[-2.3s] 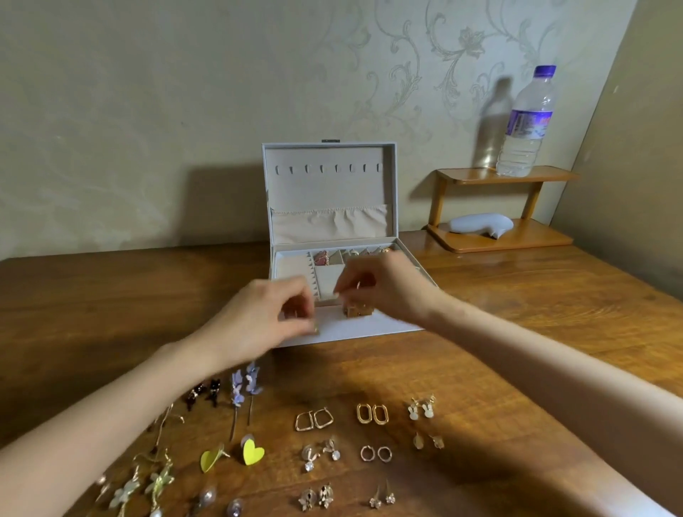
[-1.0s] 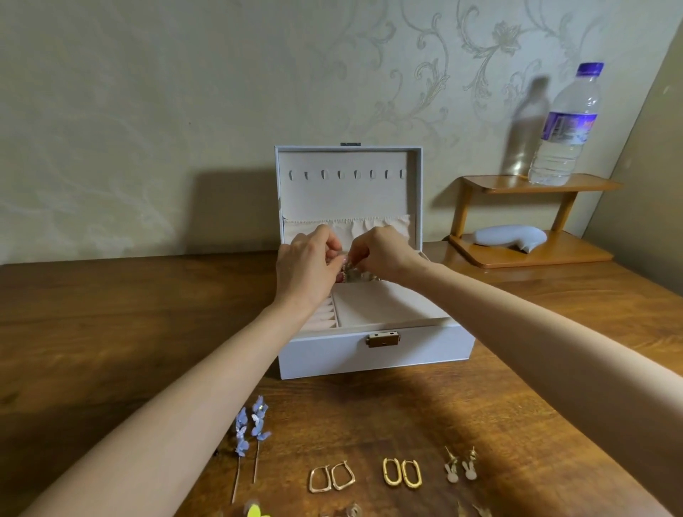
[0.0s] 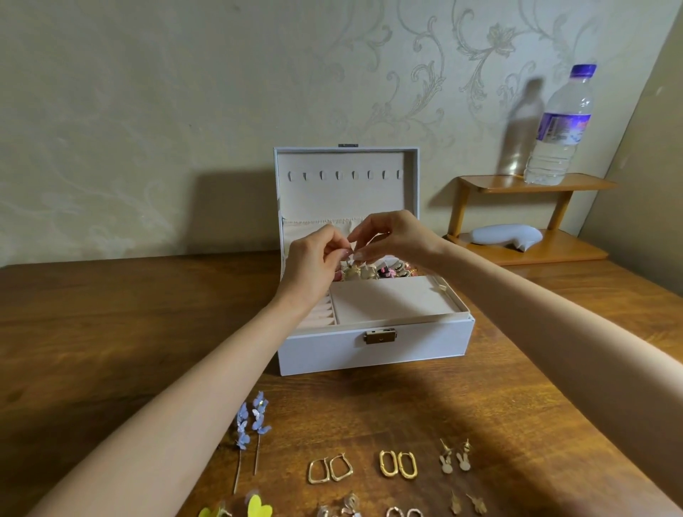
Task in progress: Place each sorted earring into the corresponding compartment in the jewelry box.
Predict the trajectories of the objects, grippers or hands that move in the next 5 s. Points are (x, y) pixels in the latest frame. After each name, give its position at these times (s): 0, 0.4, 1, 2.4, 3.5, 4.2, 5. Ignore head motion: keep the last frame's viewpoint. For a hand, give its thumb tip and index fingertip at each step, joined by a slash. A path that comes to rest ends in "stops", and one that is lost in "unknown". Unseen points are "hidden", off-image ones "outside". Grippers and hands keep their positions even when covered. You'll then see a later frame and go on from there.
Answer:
white jewelry box: (359, 288) (359, 288) (359, 288) (365, 284) (389, 323) (386, 312) (386, 312)
flat grey compartment cover: (390, 300) (390, 300) (390, 300) (390, 300) (436, 357) (449, 339) (278, 352)
small gold jewelry piece: (351, 256) (353, 264) (357, 273) (385, 311) stops
left hand: (342, 249)/(346, 247) (332, 240)/(335, 237) (334, 240)/(337, 239) (286, 292)/(280, 314) (313, 336)/(304, 317) (329, 422)/(404, 381) (326, 401)/(339, 376)
right hand: (359, 260)/(353, 245) (361, 271)/(353, 256) (366, 276)/(358, 268) (451, 284)/(453, 304) (485, 325)/(478, 309) (521, 281)/(503, 279) (473, 391)/(485, 370)

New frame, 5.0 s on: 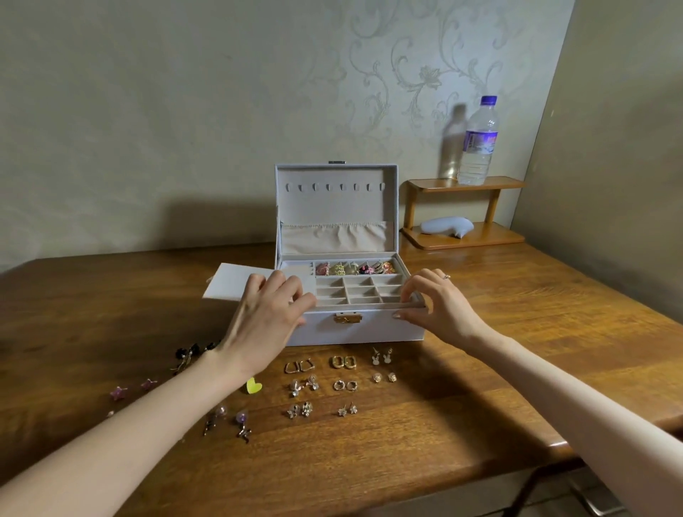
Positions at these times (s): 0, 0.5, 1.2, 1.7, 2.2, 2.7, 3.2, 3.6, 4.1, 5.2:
angular hoop earring: (291, 367) (292, 360) (292, 349) (325, 275) (303, 262) (296, 254) (295, 258) (295, 261) stops
angular hoop earring: (307, 365) (307, 365) (309, 359) (350, 272) (334, 268) (311, 255) (309, 258) (308, 261) stops
left hand: (297, 327)/(305, 308) (309, 359)/(303, 343) (298, 340)/(299, 340) (328, 266)/(329, 266) (304, 255)/(300, 256) (288, 245)/(297, 248) (280, 249)/(297, 250) (281, 250)/(298, 252) (222, 300)/(200, 279) (291, 303)/(283, 282)
right hand: (395, 317)/(402, 303) (328, 343)/(322, 333) (302, 355)/(309, 342) (354, 274)/(356, 271) (339, 268)/(340, 266) (318, 252)/(312, 252) (314, 253)/(307, 255) (316, 255)/(306, 257) (404, 285)/(398, 272) (408, 316)/(418, 277)

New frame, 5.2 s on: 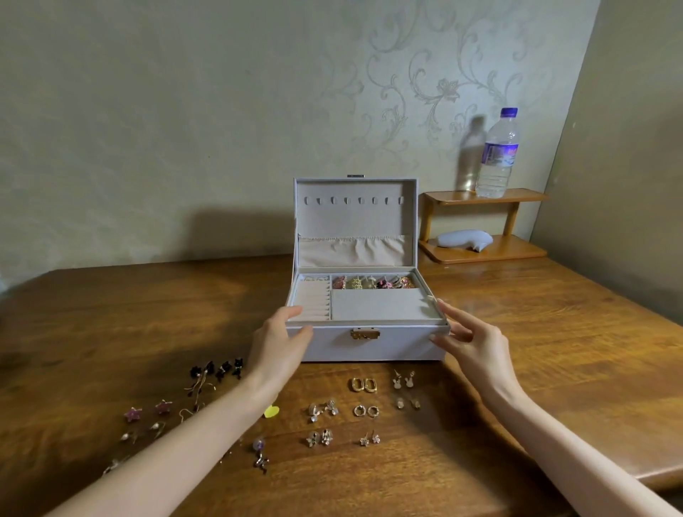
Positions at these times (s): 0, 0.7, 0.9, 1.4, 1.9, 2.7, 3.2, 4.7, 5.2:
gold oval hoop earring: (356, 384) (354, 379) (354, 377) (352, 373) (312, 282) stops
gold oval hoop earring: (370, 385) (370, 385) (370, 385) (365, 378) (335, 280) (324, 287) stops
bunny stud earring: (396, 381) (396, 381) (396, 381) (396, 381) (396, 381) (396, 381) (396, 381) (312, 289) (314, 293)
bunny stud earring: (410, 379) (410, 379) (410, 379) (410, 379) (410, 379) (410, 379) (410, 379) (329, 289) (327, 290)
left hand: (309, 321)/(300, 299) (365, 368)/(363, 349) (345, 366)/(359, 355) (344, 351)/(356, 351) (318, 274)/(317, 272) (315, 279)/(316, 277) (394, 358)/(393, 333) (316, 280)/(320, 285) (310, 277)/(321, 282)
right hand: (431, 337)/(441, 296) (376, 374)/(372, 360) (362, 389)/(361, 364) (360, 385)/(368, 374) (338, 279)/(335, 274) (329, 282)/(320, 285) (398, 351)/(392, 337) (330, 290)/(325, 289) (332, 290)/(325, 292)

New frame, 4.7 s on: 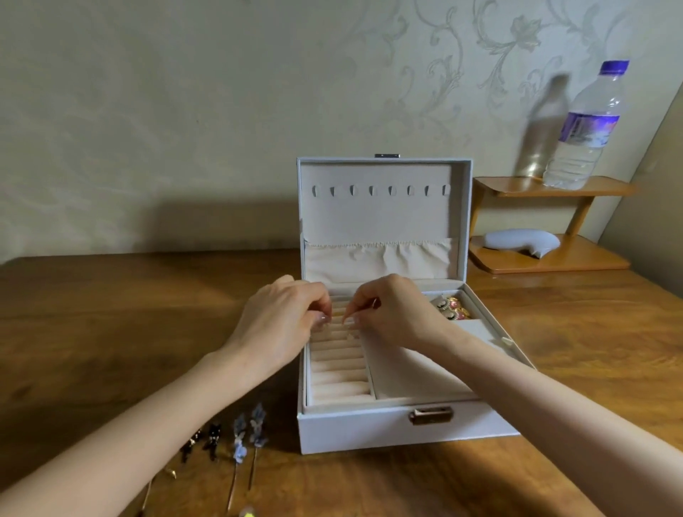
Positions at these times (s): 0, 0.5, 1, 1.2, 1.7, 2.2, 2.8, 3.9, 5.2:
crystal drop earring: outside outside outside outside outside outside (325, 435) (329, 338) (326, 343)
crystal drop earring: outside outside outside outside outside outside (359, 475) (349, 339) (344, 348)
left hand: (330, 308)/(335, 314) (322, 300)/(336, 307) (314, 293)/(327, 295) (317, 301)/(330, 288) (327, 502)/(322, 460) outside (330, 446)/(325, 437) (330, 317)/(333, 317) (303, 331)/(326, 318)
right hand: (349, 320)/(342, 318) (351, 317)/(341, 320) (347, 313)/(345, 308) (344, 305)/(346, 301) (384, 459)/(375, 425) outside (351, 480)/(359, 474) (346, 330)/(347, 328) (382, 322)/(355, 317)

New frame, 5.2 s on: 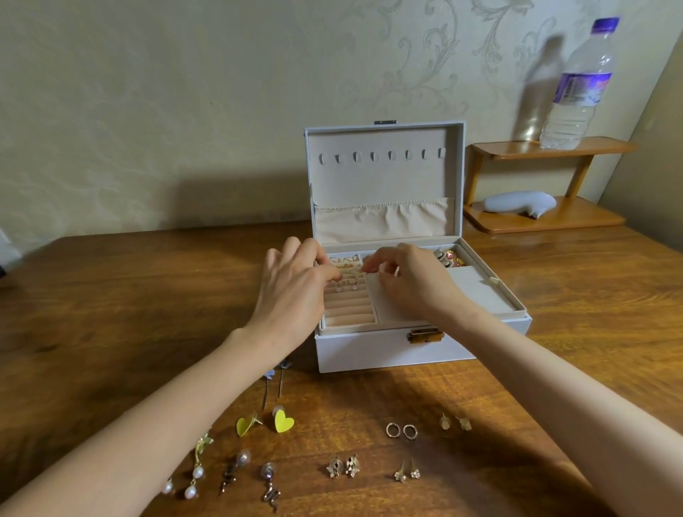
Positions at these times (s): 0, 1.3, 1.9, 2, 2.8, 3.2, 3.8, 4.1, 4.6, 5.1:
small round hoop earring: (393, 431) (399, 433) (342, 301) (333, 288) (343, 279) (339, 290) (341, 294) stops
small round hoop earring: (410, 432) (408, 436) (404, 443) (403, 443) (370, 286) (357, 286) (354, 292) stops
left hand: (317, 279)/(336, 268) (389, 409)/(393, 404) (346, 302)/(347, 301) (338, 286)/(338, 283) (344, 277)/(341, 271) (338, 281)/(342, 279) (346, 286)/(349, 284) (342, 283)/(352, 276) (333, 281)/(357, 276) (335, 287)/(354, 264)
right hand: (385, 269)/(361, 266) (404, 441)/(399, 420) (403, 444)/(399, 438) (402, 444)/(400, 440) (380, 287)/(366, 278) (364, 287)/(353, 281) (365, 291)/(350, 285) (367, 292)/(355, 276) (381, 289)/(353, 290) (377, 290)/(351, 276)

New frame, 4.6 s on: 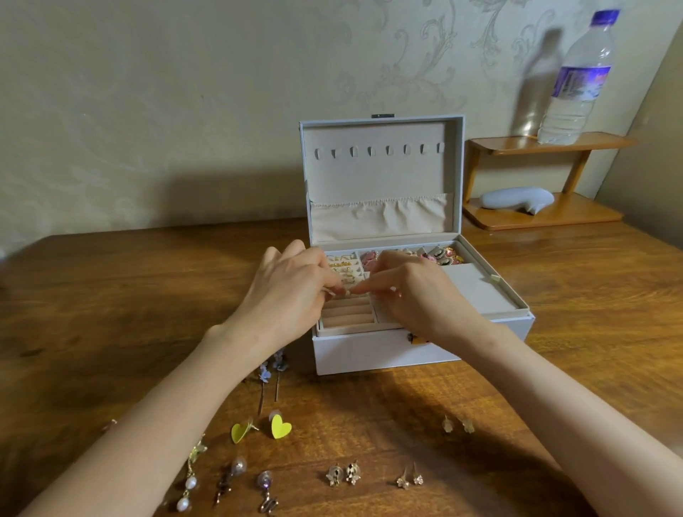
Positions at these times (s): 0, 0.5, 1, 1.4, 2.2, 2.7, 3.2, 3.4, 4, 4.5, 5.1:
gold rose stud earring: (447, 424) (447, 424) (450, 426) (452, 427) (349, 302) (344, 301) (345, 307) (344, 306) (336, 310) stops
gold rose stud earring: (468, 426) (468, 426) (466, 426) (463, 426) (360, 299) (355, 301) (354, 303) stops
jeweled flower cluster earring: (334, 474) (334, 474) (334, 474) (334, 474) (334, 474) (334, 474) (334, 474) (334, 474) (334, 474) (340, 477) (338, 379)
jeweled flower cluster earring: (353, 472) (353, 472) (353, 472) (353, 472) (353, 472) (353, 472) (353, 472) (353, 472) (353, 472) (352, 473) (365, 379)
left hand: (331, 280)/(356, 274) (333, 286)/(352, 262) (463, 416)/(457, 380) (450, 408)/(454, 407) (354, 296)/(352, 290) (346, 295)/(349, 287) (346, 303)/(351, 296) (346, 299)/(344, 295) (334, 343)/(328, 316) (356, 471)/(345, 460) (348, 382)/(341, 382)
right hand: (380, 287)/(351, 289) (376, 289)/(349, 274) (463, 441)/(457, 409) (463, 436)/(465, 428) (363, 296)/(357, 290) (361, 298)/(351, 295) (359, 302)/(349, 300) (360, 300)/(350, 299) (378, 345)/(367, 319) (334, 485)/(339, 455) (359, 385)/(363, 380)

